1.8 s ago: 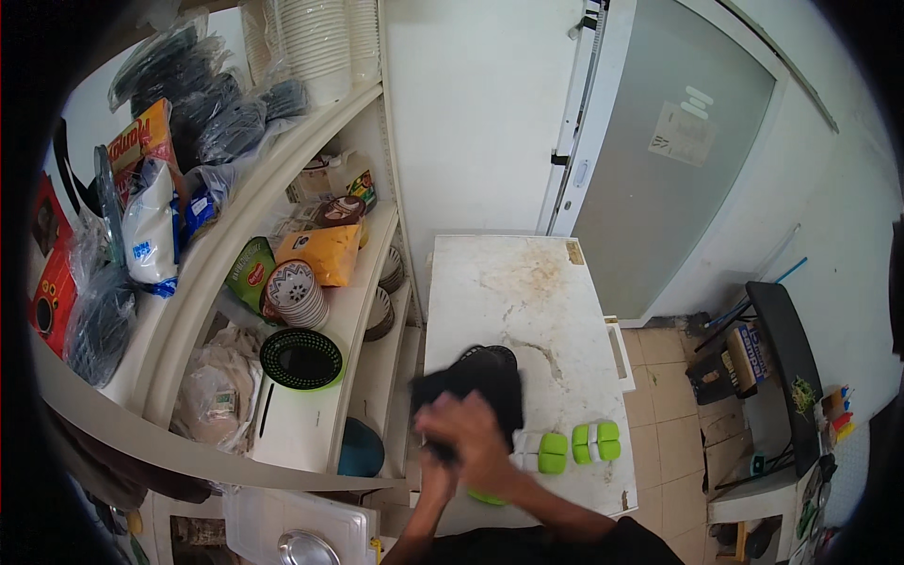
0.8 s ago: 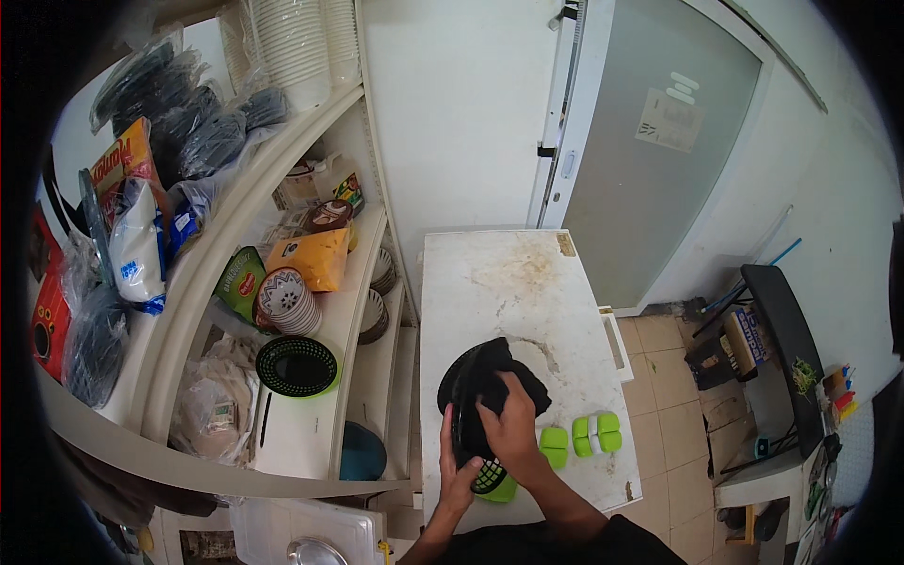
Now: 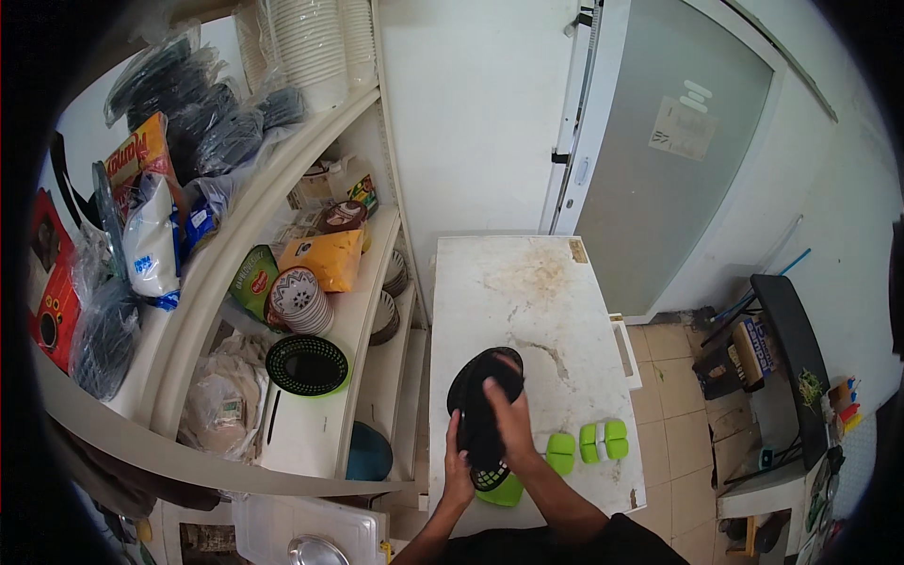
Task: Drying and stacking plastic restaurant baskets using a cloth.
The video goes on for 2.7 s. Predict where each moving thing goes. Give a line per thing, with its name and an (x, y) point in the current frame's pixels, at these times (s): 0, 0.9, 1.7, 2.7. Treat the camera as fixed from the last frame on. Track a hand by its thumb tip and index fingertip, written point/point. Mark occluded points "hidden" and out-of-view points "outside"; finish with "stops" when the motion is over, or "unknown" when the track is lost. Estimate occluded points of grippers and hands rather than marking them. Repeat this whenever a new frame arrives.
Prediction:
black cloth: (487, 403) (500, 499) (442, 475) (508, 468)
black oval plastic basket: (480, 435) (412, 398) (305, 365) (308, 362)
left hand: (467, 447)/(452, 408) (404, 434)/(395, 407) (310, 388)/(294, 395) (496, 411)/(467, 369)
right hand: (483, 390)/(485, 376) (482, 492)/(462, 485) (430, 458)/(423, 449) (518, 444)/(508, 443)

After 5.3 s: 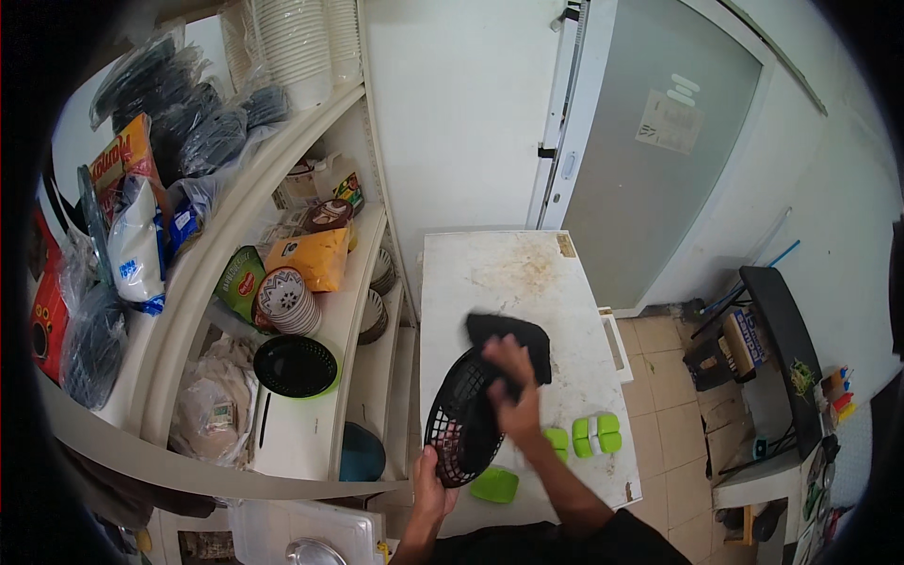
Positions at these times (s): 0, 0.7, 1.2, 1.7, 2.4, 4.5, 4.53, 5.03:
black cloth: (514, 343) (484, 420) (474, 393) (453, 466) (442, 464) (460, 452) (464, 442) (506, 370)
black oval plastic basket: (468, 420) (451, 401) (450, 413) (336, 385) (308, 373) (287, 369) stops
black oval plastic basket: hidden (477, 373) (477, 373) (477, 373) (477, 373) (447, 415) (447, 411) (473, 454)
left hand: (426, 444)/(450, 428) (456, 456)/(424, 400) (426, 455)/(414, 408) (322, 412)/(305, 396) (290, 393)/(272, 403) (415, 449)/(438, 433) (415, 450)/(438, 433) (444, 474)/(461, 460)
right hand: (490, 380)/(491, 351) (456, 435)/(451, 407) (453, 410)/(443, 382) (434, 450)/(437, 447) (429, 442)/(430, 444) (469, 490)/(450, 458) (474, 479)/(458, 446) (490, 414)/(494, 389)

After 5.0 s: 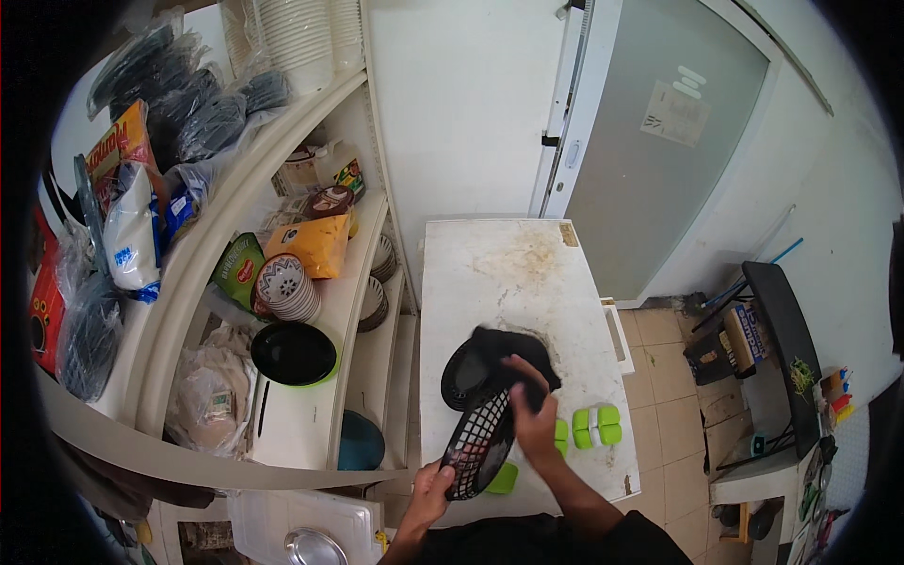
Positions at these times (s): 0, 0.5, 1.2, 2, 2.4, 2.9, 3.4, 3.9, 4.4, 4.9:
black cloth: (514, 359) (473, 419) (557, 345) (479, 420) (468, 445) (442, 463) (430, 459) (469, 445) (505, 440) (502, 394)
black oval plastic basket: (477, 442) (475, 369) (487, 397) (454, 368) (426, 378) (319, 369) (296, 356) stops
black oval plastic basket: (463, 377) (463, 377) (463, 377) (463, 377) (463, 377) (463, 377) (463, 377) (463, 377) (480, 350) (477, 406)
left hand: (447, 462)/(465, 448) (434, 427)/(452, 415) (427, 426)/(443, 404) (444, 432)/(440, 393) (423, 432)/(426, 405) (322, 401)/(310, 393) (293, 373)/(283, 387) (464, 394)/(431, 366) (491, 396)/(458, 354) (466, 418)/(461, 392)
right hand: (497, 402)/(501, 378) (447, 458)/(447, 425) (569, 363)/(563, 347) (472, 436)/(454, 408) (447, 438)/(440, 415) (424, 451)/(426, 447) (415, 444)/(418, 442) (462, 424)/(459, 424) (506, 419)/(501, 417) (494, 432)/(494, 412)

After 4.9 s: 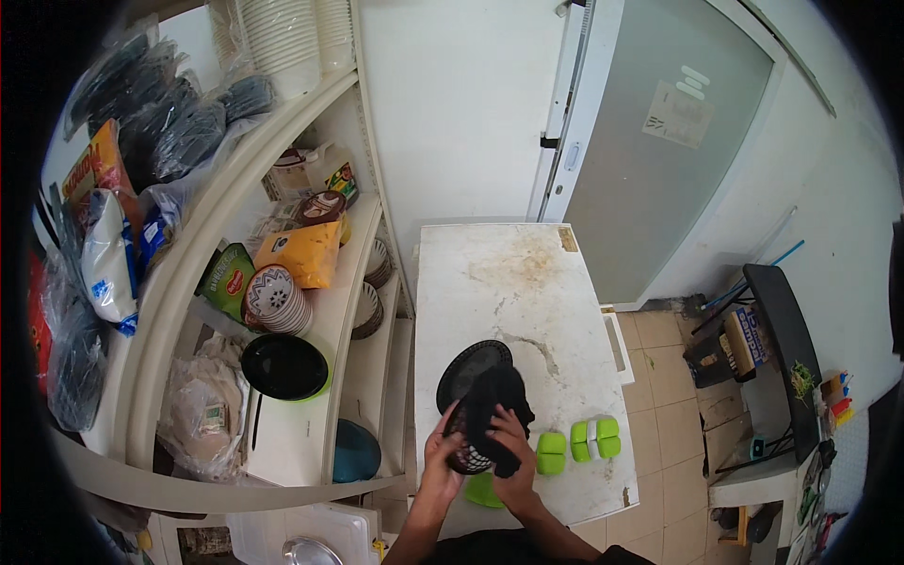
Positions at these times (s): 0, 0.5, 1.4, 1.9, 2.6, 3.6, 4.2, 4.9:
black cloth: (497, 412) (457, 431) (507, 381) (451, 446) (538, 373) (470, 423) (467, 455) (455, 469)
black oval plastic basket: (469, 438) (430, 411) (464, 453) (442, 400) (463, 420) (461, 443) (429, 406) (308, 393)
left hand: (460, 437)/(455, 409) (411, 442)/(434, 422) (437, 478)/(448, 459) (393, 440)/(433, 428) (388, 445)/(407, 420) (433, 462)/(445, 420) (411, 459)/(406, 402) (286, 419)/(296, 392)
right hand: (489, 450)/(489, 431) (473, 468)/(461, 437) (486, 415)/(486, 393) (436, 483)/(425, 456) (542, 386)/(534, 375) (453, 425)/(460, 391) (464, 471)/(434, 452) (442, 450)/(447, 432)

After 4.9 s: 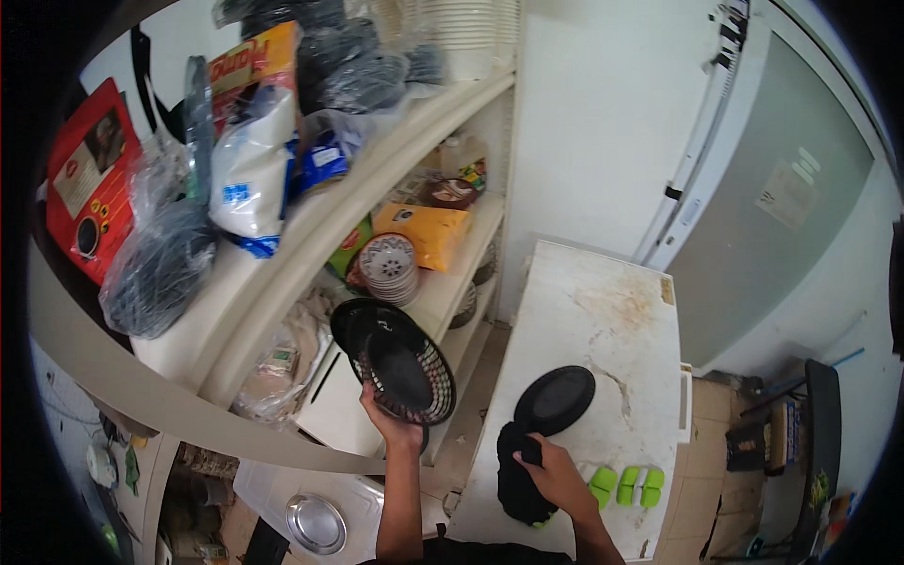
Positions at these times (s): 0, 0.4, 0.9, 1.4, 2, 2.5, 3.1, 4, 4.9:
black cloth: (521, 477) (495, 482) (504, 478) (543, 479) (585, 466) (573, 446) (575, 436) (569, 439) (584, 465)
black oval plastic basket: (401, 366) (373, 340) (380, 335) (374, 331) stops
black oval plastic basket: (555, 400) (555, 400) (555, 400) (562, 396) (575, 395) (545, 448) (535, 433) (530, 416) (589, 434)
left hand: (369, 385)/(386, 361) (348, 360)/(340, 351) (367, 357)/(343, 355) (550, 425)/(530, 379) (555, 439)/(544, 389) (518, 445)/(537, 437) (498, 442)/(513, 430) (474, 427)/(499, 413) (532, 450)/(534, 422)
right hand: (517, 456)/(525, 440) (492, 464)/(500, 452) (504, 461)/(511, 450) (553, 460)/(553, 455) (602, 458)/(604, 451) (548, 476)/(558, 453) (535, 470)/(558, 439) (562, 447)/(576, 430) (598, 456)/(596, 440)

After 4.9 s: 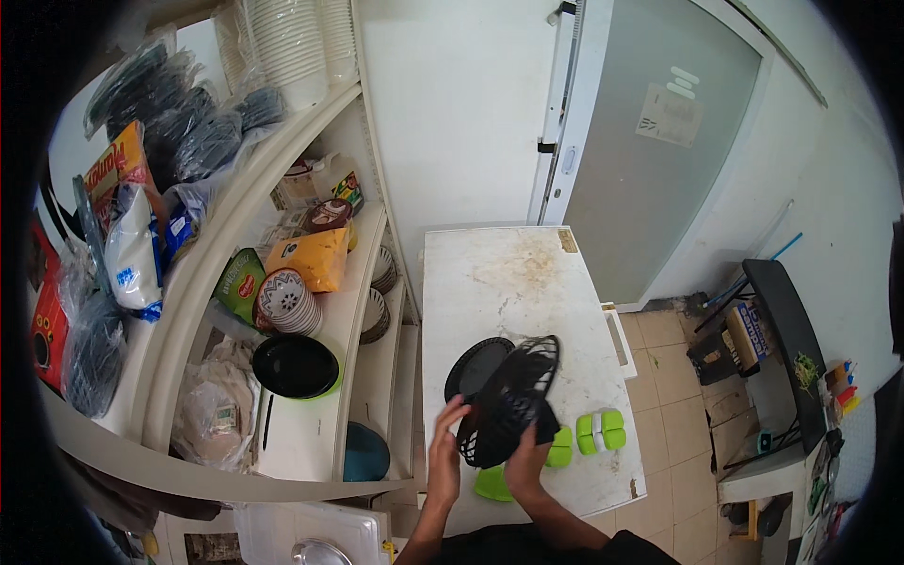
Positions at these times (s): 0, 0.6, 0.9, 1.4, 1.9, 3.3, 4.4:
black cloth: (520, 431) (486, 438) (474, 444) (481, 471) (425, 421) (494, 448) (493, 417)
black oval plastic basket: (508, 400) (457, 387) (438, 387) (435, 403) (355, 390) (295, 365) (295, 365)
left hand: (457, 431)/(454, 404) (448, 434)/(448, 407) (429, 432)/(425, 402) (425, 444)/(414, 415) (353, 422)/(355, 405) (464, 398)/(429, 365) (451, 434)/(453, 407)
right hand: (529, 418)/(524, 404) (472, 440)/(464, 407) (466, 450)/(441, 425) (452, 468)/(438, 448) (446, 396)/(440, 387) (509, 424)/(507, 418) (481, 456)/(474, 433)

